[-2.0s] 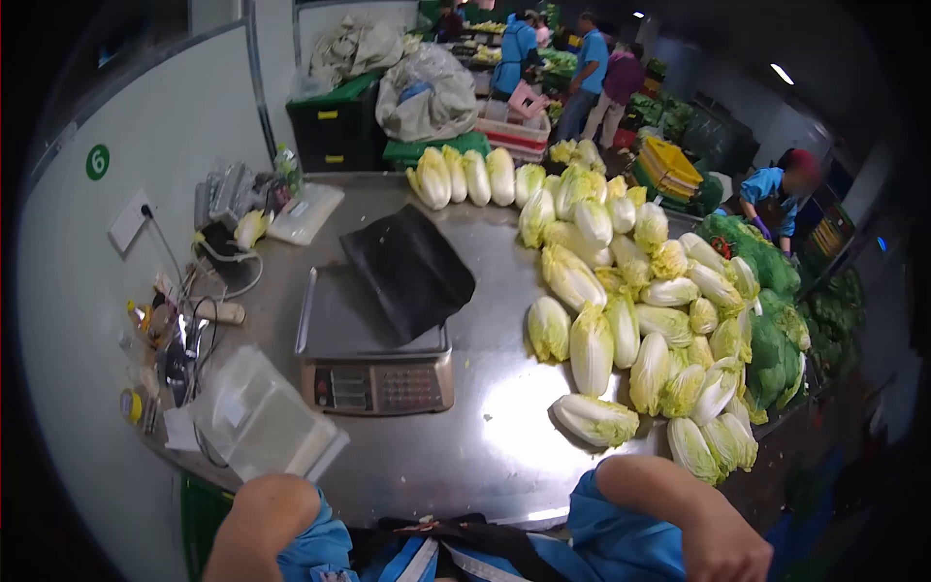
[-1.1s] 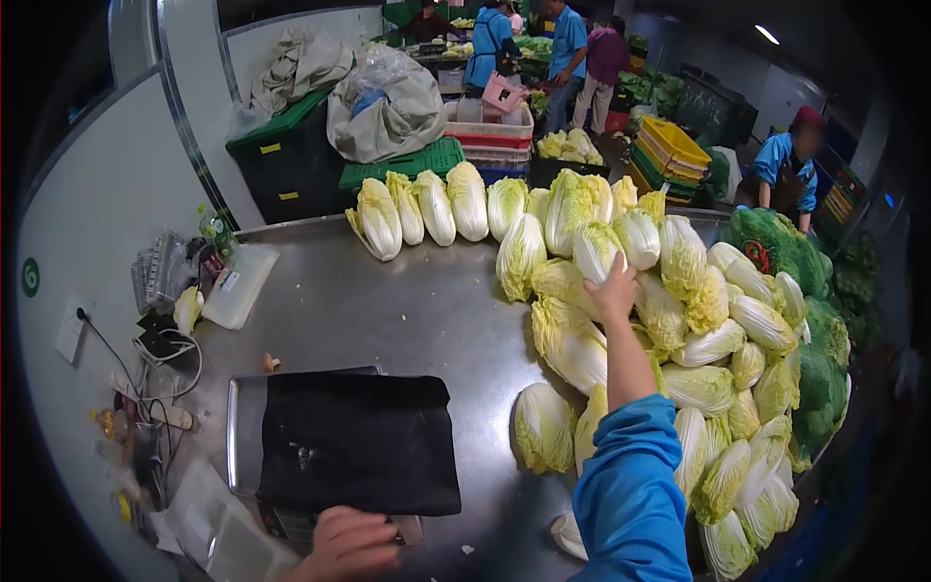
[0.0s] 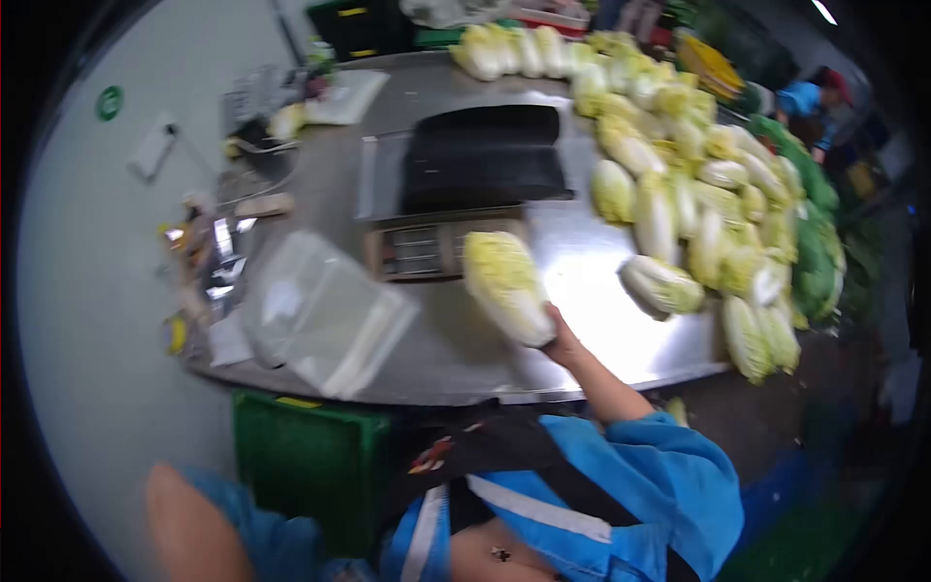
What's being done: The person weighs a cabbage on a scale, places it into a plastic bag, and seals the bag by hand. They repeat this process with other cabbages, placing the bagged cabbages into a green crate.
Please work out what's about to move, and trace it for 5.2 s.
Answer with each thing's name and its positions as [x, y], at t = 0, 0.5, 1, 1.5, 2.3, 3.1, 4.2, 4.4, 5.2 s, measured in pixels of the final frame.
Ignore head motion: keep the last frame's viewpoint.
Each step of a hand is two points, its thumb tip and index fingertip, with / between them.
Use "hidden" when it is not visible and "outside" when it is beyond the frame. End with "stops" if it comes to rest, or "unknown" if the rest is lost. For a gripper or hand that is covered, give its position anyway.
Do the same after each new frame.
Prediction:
black plastic sheet: [484, 156] [484, 156] [479, 157] [434, 143] [434, 148] [480, 278] [415, 381] [429, 375] [407, 355]
plump napa cabbage: [508, 287] [348, 307] [462, 117] [448, 161] [448, 161] [525, 290] [443, 406] [457, 400] [424, 371]
clear plastic bag: [326, 313] [326, 313] [326, 313] [326, 313] [326, 313] [326, 313] [390, 274] [389, 272] [418, 340]
right hand: [551, 304]/[528, 301] [389, 389]/[390, 314] [512, 195]/[502, 191] [561, 159]/[559, 152] [505, 96]/[501, 92] [499, 294]/[494, 229] [425, 401]/[456, 349] [445, 399]/[469, 356] [437, 349]/[475, 326]

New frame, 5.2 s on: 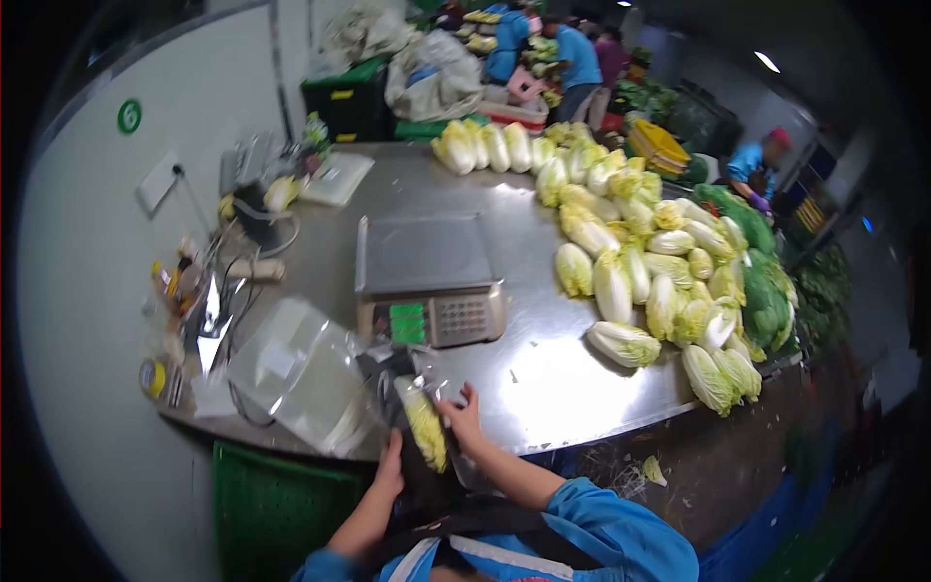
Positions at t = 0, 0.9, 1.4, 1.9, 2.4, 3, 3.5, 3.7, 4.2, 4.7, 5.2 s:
black plastic sheet: [402, 415] [405, 341] [502, 196] [421, 191] stops
plump napa cabbage: [422, 425] [417, 324] [443, 347] [446, 431] [472, 435] [469, 438] [467, 440] [467, 441] [463, 438] [466, 432] [479, 415]
clear plastic bag: [410, 403] [410, 338] [445, 337] [445, 436] [472, 443] [476, 449] [474, 453] [475, 454] [471, 454] [466, 432] [488, 413]
left hand: [396, 433]/[401, 429] [361, 344]/[378, 361] [410, 362]/[419, 374] [457, 518]/[453, 514] [444, 519]/[449, 513] [445, 503]/[451, 501] [451, 517]/[462, 518] [458, 519]/[468, 519] [432, 519]/[413, 489] [429, 448]/[427, 458] [476, 424]/[475, 409]
right hand: [435, 403]/[465, 386] [472, 316]/[469, 290] [672, 236]/[683, 229] [467, 468]/[463, 427] [530, 485]/[529, 476] [506, 553]/[503, 548] [464, 531]/[464, 522] [471, 526]/[471, 522] [592, 502]/[584, 481] [503, 437]/[507, 449] [558, 455]/[558, 429]

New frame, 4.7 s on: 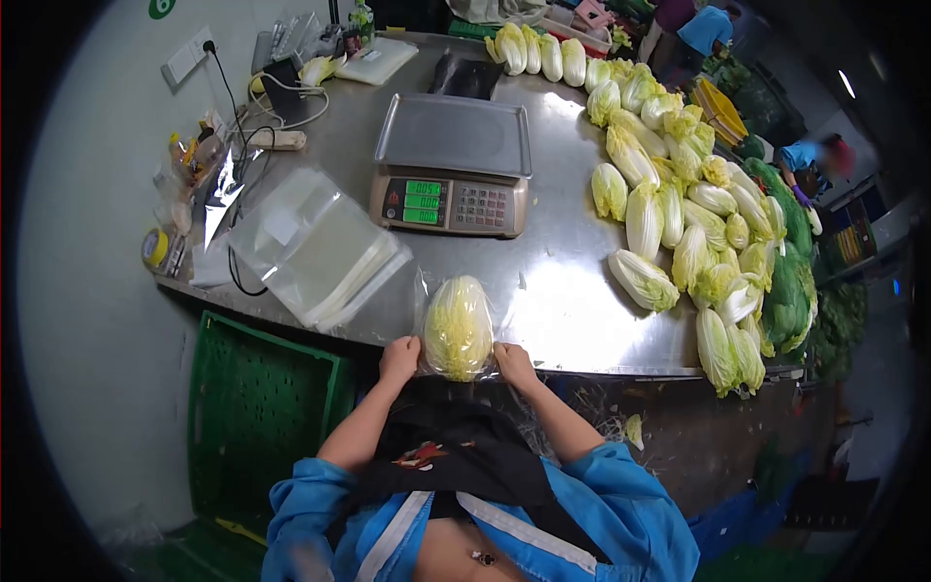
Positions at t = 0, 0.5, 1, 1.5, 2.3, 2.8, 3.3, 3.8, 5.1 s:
black plastic sheet: [465, 77] [465, 77] [465, 77] [465, 77] [465, 77] [465, 77] [472, 82] outside [517, 159]
digital scale: [452, 163] [452, 163] [452, 163] [452, 163] [452, 163] [484, 161] [518, 176] [522, 178] [529, 199]
plump napa cabbage: [458, 327] [475, 307] [461, 320] [247, 368] hidden hidden hidden hidden hidden
clear plastic bag: [458, 327] [485, 308] [463, 319] [248, 371] hidden hidden hidden hidden hidden
left hand: [415, 337]/[412, 349] [470, 318]/[472, 301] [422, 284]/[426, 289] [217, 379]/[243, 355] [355, 143]/[352, 126] [441, 111]/[432, 94] [440, 84]/[444, 84] [416, 29]/[425, 21] [524, 396]/[585, 405]
right hand: [496, 342]/[497, 357] [549, 376]/[556, 348] [511, 344]/[532, 318] [283, 365]/[280, 332] [504, 282]/[452, 306] [553, 168]/[554, 169] [581, 165]/[595, 149] [487, 122]/[490, 113] [550, 340]/[559, 329]

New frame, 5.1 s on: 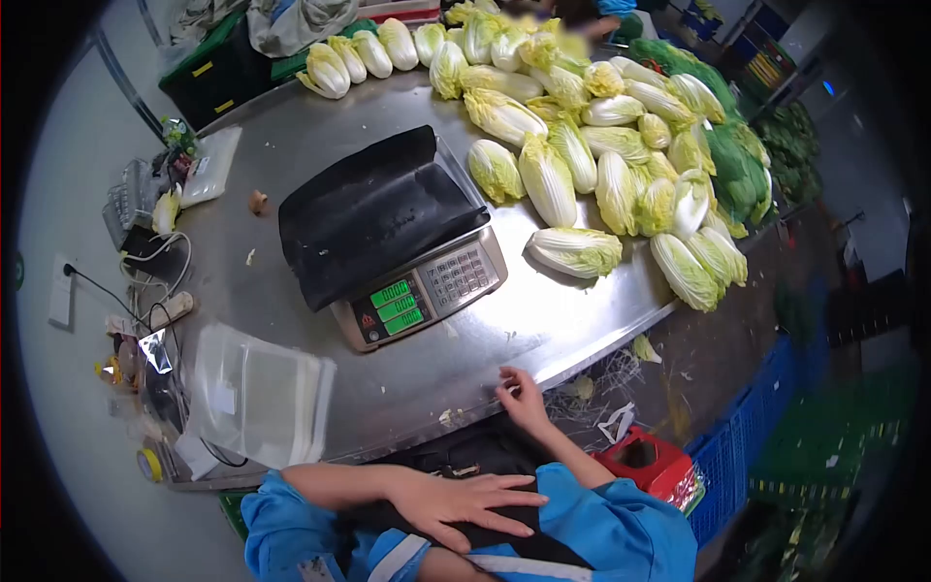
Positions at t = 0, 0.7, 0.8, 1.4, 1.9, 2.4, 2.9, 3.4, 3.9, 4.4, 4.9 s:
long napa cabbage: [547, 182] [547, 182] [547, 182] [511, 117] [374, 190] [367, 186] [360, 179] [367, 196] [369, 189] [388, 214] [382, 214]
loose cabbage leaves: hidden hidden hidden hidden hidden hidden hidden [226, 242] [286, 176] [346, 173] [318, 184]
left hand: [464, 557]/[530, 532] [373, 320]/[331, 314] [374, 330]/[347, 306] [463, 205]/[417, 125] [362, 231]/[370, 169] [267, 303]/[270, 301] [336, 215]/[337, 179] [245, 242]/[254, 243] [311, 211]/[302, 205] [350, 221]/[337, 210] [318, 214]/[312, 215]
right hand: [500, 388]/[504, 370] [486, 284]/[510, 246] [517, 262]/[524, 223] [521, 181]/[522, 143] [487, 179]/[481, 157] [538, 190]/[535, 178] [392, 190]/[398, 165] [407, 208]/[387, 177] [414, 176]/[405, 141] [426, 168]/[426, 162] [383, 201]/[368, 167]

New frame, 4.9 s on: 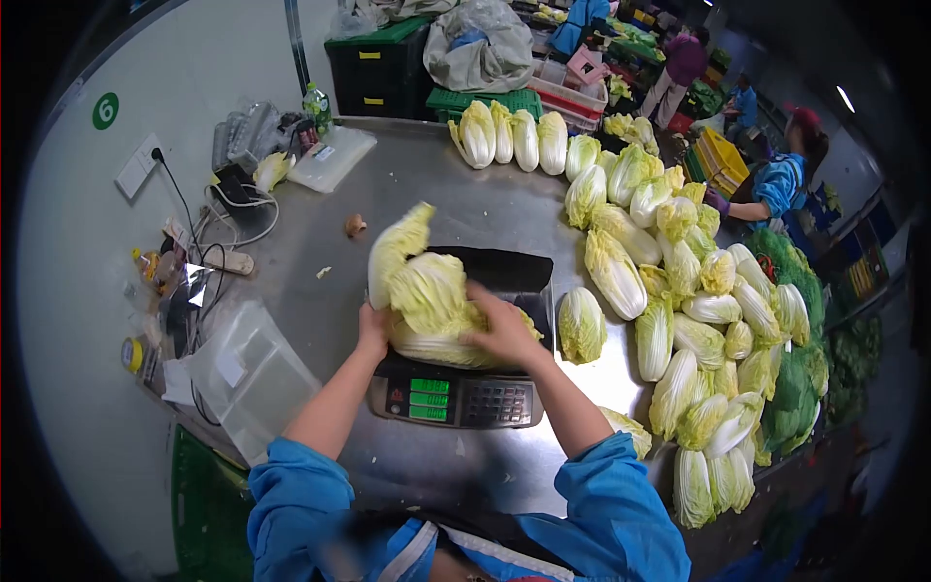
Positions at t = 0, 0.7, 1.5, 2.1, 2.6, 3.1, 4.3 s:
black plastic sheet: [487, 291] [487, 291] [487, 291] [487, 291] [429, 342] [442, 492] [333, 461]
long napa cabbage: [458, 335] [501, 355] [496, 332] [461, 352] [445, 363] hidden [350, 507]
small napa cabbage: [627, 434] [627, 434] [616, 432] [462, 289] [442, 313] [483, 516] hidden
loose cabbage leaves: [415, 274] [591, 471] hidden hidden hidden hidden hidden
clear plastic bag: [253, 378] [253, 378] [253, 378] [253, 378] [253, 378] [253, 378] [357, 429]
left hand: [401, 298]/[395, 292] [481, 509]/[493, 490] [450, 364]/[469, 301] [447, 389]/[465, 349] [431, 384]/[427, 372] [438, 521]/[439, 522] [313, 478]/[337, 473]
right hand: [464, 331]/[468, 290] [574, 484]/[581, 453] [607, 453]/[620, 408] [457, 308]/[447, 273] [421, 313]/[422, 281] [462, 536]/[494, 480] [323, 493]/[364, 455]

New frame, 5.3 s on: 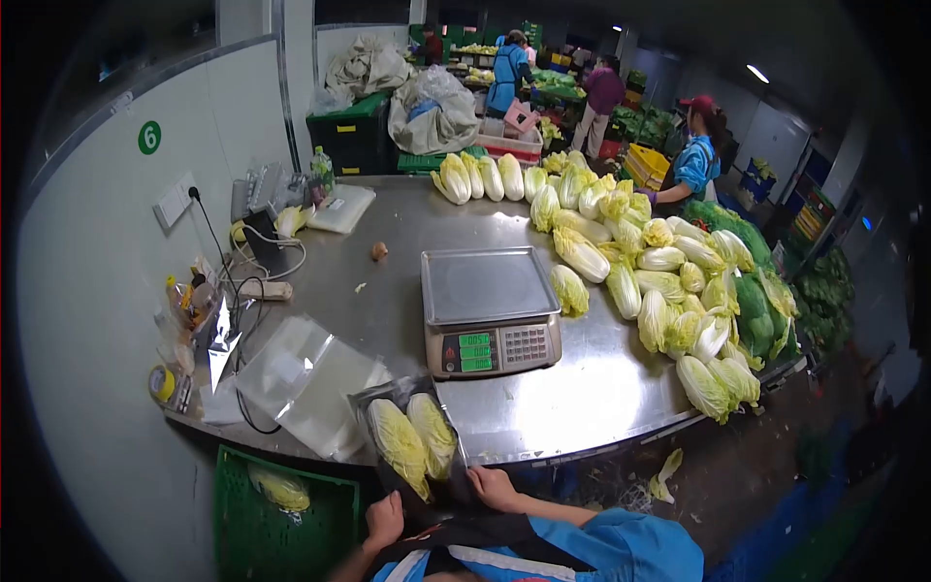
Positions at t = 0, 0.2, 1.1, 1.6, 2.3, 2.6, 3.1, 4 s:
black plastic sheet: [415, 454] [420, 382] [411, 338] [451, 265] stops
long napa cabbage: [399, 444] [384, 388] [405, 395] [417, 398] [415, 435] [417, 439] [416, 437] [410, 434]
small napa cabbage: [431, 434] [423, 372] [446, 379] [459, 383] [457, 422] stops
clear plastic bag: [407, 434] [400, 380] [396, 414] [438, 410] [440, 432] stops
left hand: [397, 492]/[397, 504] [351, 401]/[362, 416] [365, 374]/[390, 393] [388, 400]/[413, 414] [430, 500]/[442, 500] [432, 501]/[442, 501] [426, 501]/[436, 500] [413, 491]/[423, 490]
right hand: [467, 472]/[473, 476] [469, 356]/[465, 378] [454, 303]/[444, 306] [486, 391]/[475, 347] [440, 508]/[438, 502] [442, 510]/[442, 503] [445, 514]/[441, 506] [494, 532]/[493, 528]

